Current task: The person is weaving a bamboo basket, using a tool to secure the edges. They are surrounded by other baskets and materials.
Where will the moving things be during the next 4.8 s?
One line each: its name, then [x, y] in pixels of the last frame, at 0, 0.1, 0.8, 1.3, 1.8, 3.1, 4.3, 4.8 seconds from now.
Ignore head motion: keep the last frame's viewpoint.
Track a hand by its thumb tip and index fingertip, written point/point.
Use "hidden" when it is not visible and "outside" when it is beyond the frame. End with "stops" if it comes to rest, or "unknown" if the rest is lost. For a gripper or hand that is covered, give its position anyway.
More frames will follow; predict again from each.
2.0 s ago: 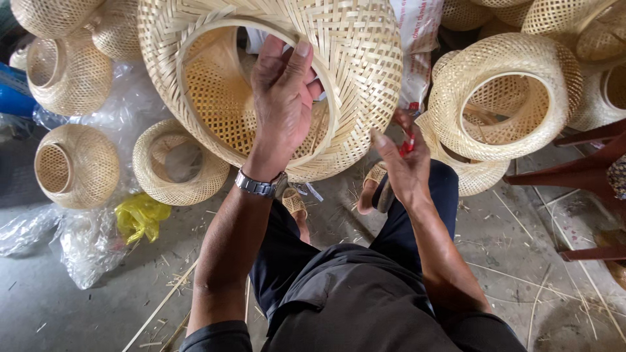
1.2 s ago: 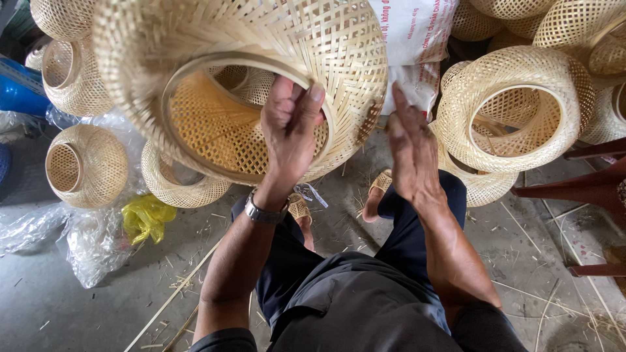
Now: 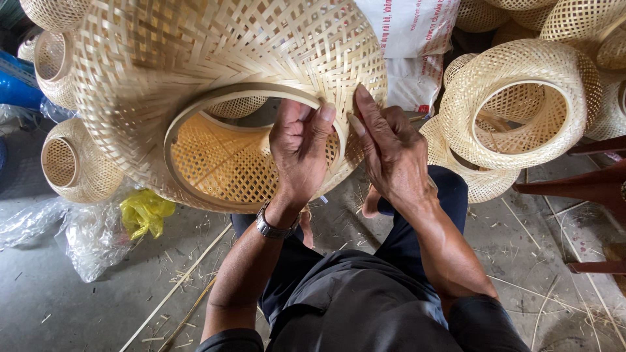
large woven bamboo basket: [230, 88] [234, 88] [231, 90] [253, 100] [257, 101] [201, 103] [199, 102] [266, 110]
knife with red band and wooden handle: [365, 135] [364, 135] [356, 140] [411, 124] [381, 160] [361, 149] hidden [393, 145]
left hand: [328, 108]/[323, 97] [325, 111]/[321, 100] [325, 128]/[324, 114] [299, 122]/[303, 107] [322, 127]/[302, 101] [327, 139]/[297, 112] [330, 142]/[297, 115] [309, 131]/[306, 130]
right hand: [357, 129]/[365, 93] [360, 120]/[369, 88] [343, 149]/[358, 90] [376, 123]/[407, 77] [346, 156]/[374, 107] [351, 152]/[361, 112] [354, 137]/[354, 104] [364, 128]/[369, 102]

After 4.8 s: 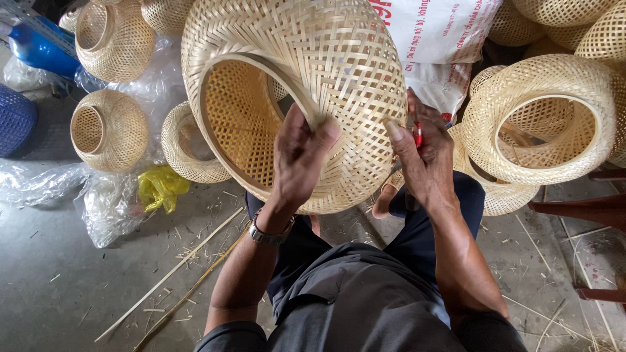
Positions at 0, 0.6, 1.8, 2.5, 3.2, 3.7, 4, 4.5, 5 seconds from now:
large woven bamboo basket: [293, 98] [285, 107] [249, 104] [209, 103] [221, 106] [232, 107] [224, 111] [273, 112] [256, 107]
knife with red band and wooden handle: [417, 145] hidden [391, 144] [362, 152] [382, 163] [368, 146] [356, 147] [377, 134] [383, 140]
left hand: [335, 122]/[331, 121] [324, 114]/[322, 106] [323, 135]/[308, 107] [331, 138]/[316, 110] [331, 133]/[315, 107] [325, 131]/[313, 109] [327, 133]/[309, 104] [329, 140]/[313, 110] [333, 130]/[312, 102]
right hand: [390, 125]/[397, 100] [409, 137]/[405, 103] [362, 137]/[386, 92] [346, 156]/[362, 103] [342, 154]/[339, 118] [354, 151]/[363, 106] [342, 151]/[351, 100] [367, 138]/[369, 105] [366, 145]/[360, 110]

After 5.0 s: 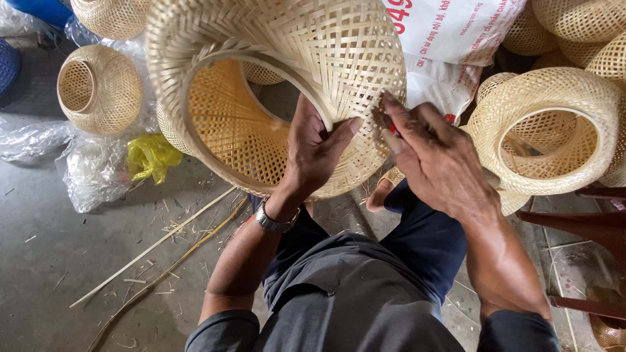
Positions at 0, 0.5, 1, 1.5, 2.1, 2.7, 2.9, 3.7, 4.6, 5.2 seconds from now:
large woven bamboo basket: [277, 86] [214, 85] [231, 84] [235, 85] [242, 86] [274, 95] [275, 97] [322, 94] [230, 83] [240, 86]
knife with red band and wooden handle: [406, 137] [393, 134] [394, 133] [390, 131] [403, 129] [441, 131] [440, 131] [433, 148] [366, 120] [358, 116]
left hand: [356, 121]/[338, 88] [356, 123]/[336, 88] [361, 124]/[341, 86] [362, 127]/[342, 89] [360, 123]/[342, 92] [357, 133]/[345, 85] [356, 135]/[346, 90] [310, 90]/[324, 77] [306, 107]/[305, 92] [306, 105]/[304, 84]
right hand: [387, 141]/[386, 103] [371, 146]/[382, 84] [371, 144]/[383, 81] [371, 142]/[369, 93] [378, 140]/[377, 90] [376, 144]/[350, 98] [384, 143]/[351, 117] [400, 147]/[361, 139] [352, 125]/[378, 64] [342, 120]/[346, 70]

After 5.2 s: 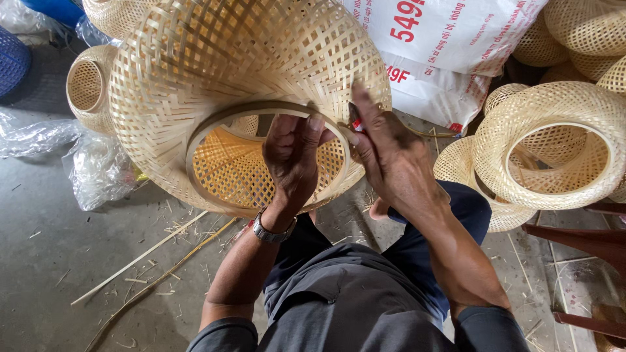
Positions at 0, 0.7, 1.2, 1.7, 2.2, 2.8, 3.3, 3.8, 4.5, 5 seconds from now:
large woven bamboo basket: [249, 100] [268, 92] [281, 98] [273, 88] [258, 93] [293, 98] [287, 84] [287, 87] stops
knife with red band and wooden handle: [367, 133] [393, 134] [410, 135] [389, 143] [422, 161] [454, 135] [398, 185] [394, 183] [392, 188] [406, 184]
left hand: [314, 120]/[313, 99] [315, 121]/[319, 105] [295, 109]/[302, 95] [311, 115]/[313, 100] [317, 111]/[317, 100] [310, 105]/[313, 110] [316, 123]/[319, 106] [312, 126]/[317, 106] [303, 122]/[309, 98] [295, 118]/[302, 94]
right hand: [350, 136]/[357, 88] [371, 131]/[372, 102] [405, 137]/[426, 93] [375, 150]/[394, 94] [380, 157]/[358, 121] [412, 126]/[421, 109] [363, 188]/[384, 119] [365, 188]/[384, 121] [356, 190]/[373, 121] [375, 184]/[389, 119]

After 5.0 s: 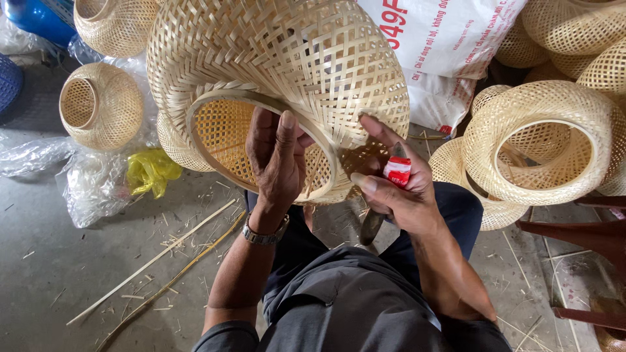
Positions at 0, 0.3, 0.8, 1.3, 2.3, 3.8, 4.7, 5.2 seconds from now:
large woven bamboo basket: [278, 93] [277, 93] [266, 90] [259, 97] [238, 111] [230, 94] [239, 95] [242, 97]
knife with red band and wooden handle: [393, 180] [386, 182] [421, 165] [413, 160] [385, 160] [448, 193] [393, 155] [386, 156]
left hand: [284, 120]/[289, 97] [287, 119]/[290, 93] [278, 122]/[283, 97] [280, 115]/[288, 91] [316, 133]/[272, 81] [335, 128]/[300, 79] [315, 126]/[269, 80] [316, 133]/[270, 83]
right hand: [363, 181]/[374, 118] [355, 188]/[366, 115] [384, 152]/[393, 119] [373, 133]/[382, 119] [360, 183]/[364, 147] [395, 164]/[389, 121] [371, 162]/[376, 121] [373, 167]/[381, 147]

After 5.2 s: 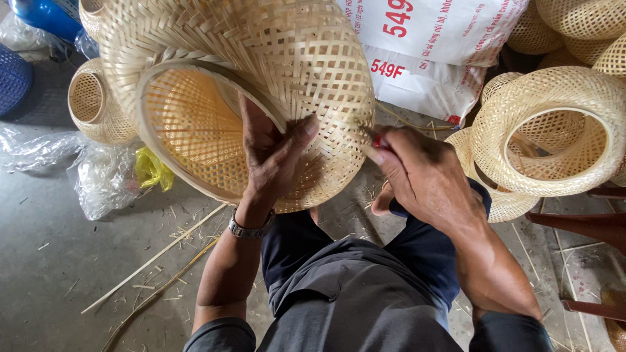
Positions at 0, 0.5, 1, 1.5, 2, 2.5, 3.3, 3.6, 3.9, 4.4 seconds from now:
large woven bamboo basket: [237, 90] [196, 80] [194, 80] [192, 75] [219, 85] [227, 84] [232, 91] [253, 99] [261, 96] [267, 102]
knife with red band and wooden handle: [385, 147] [401, 153] [438, 161] [442, 160] [376, 146] [385, 149] [376, 151] [380, 154] [384, 157] [358, 160]
left hand: [313, 125]/[265, 74] [327, 133]/[283, 77] [329, 134]/[295, 85] [328, 129]/[315, 92] [306, 114]/[250, 73] [324, 123]/[261, 78] [314, 118]/[268, 76] [326, 132]/[276, 78] [320, 124]/[272, 83] [332, 134]/[316, 123]
right hand: [371, 158]/[380, 138] [371, 159]/[373, 138] [379, 143]/[391, 147] [380, 134]/[390, 140] [369, 151]/[373, 117] [364, 152]/[378, 124] [373, 160]/[374, 145] [375, 155]/[376, 141] [373, 167]/[384, 126] [353, 168]/[377, 112]

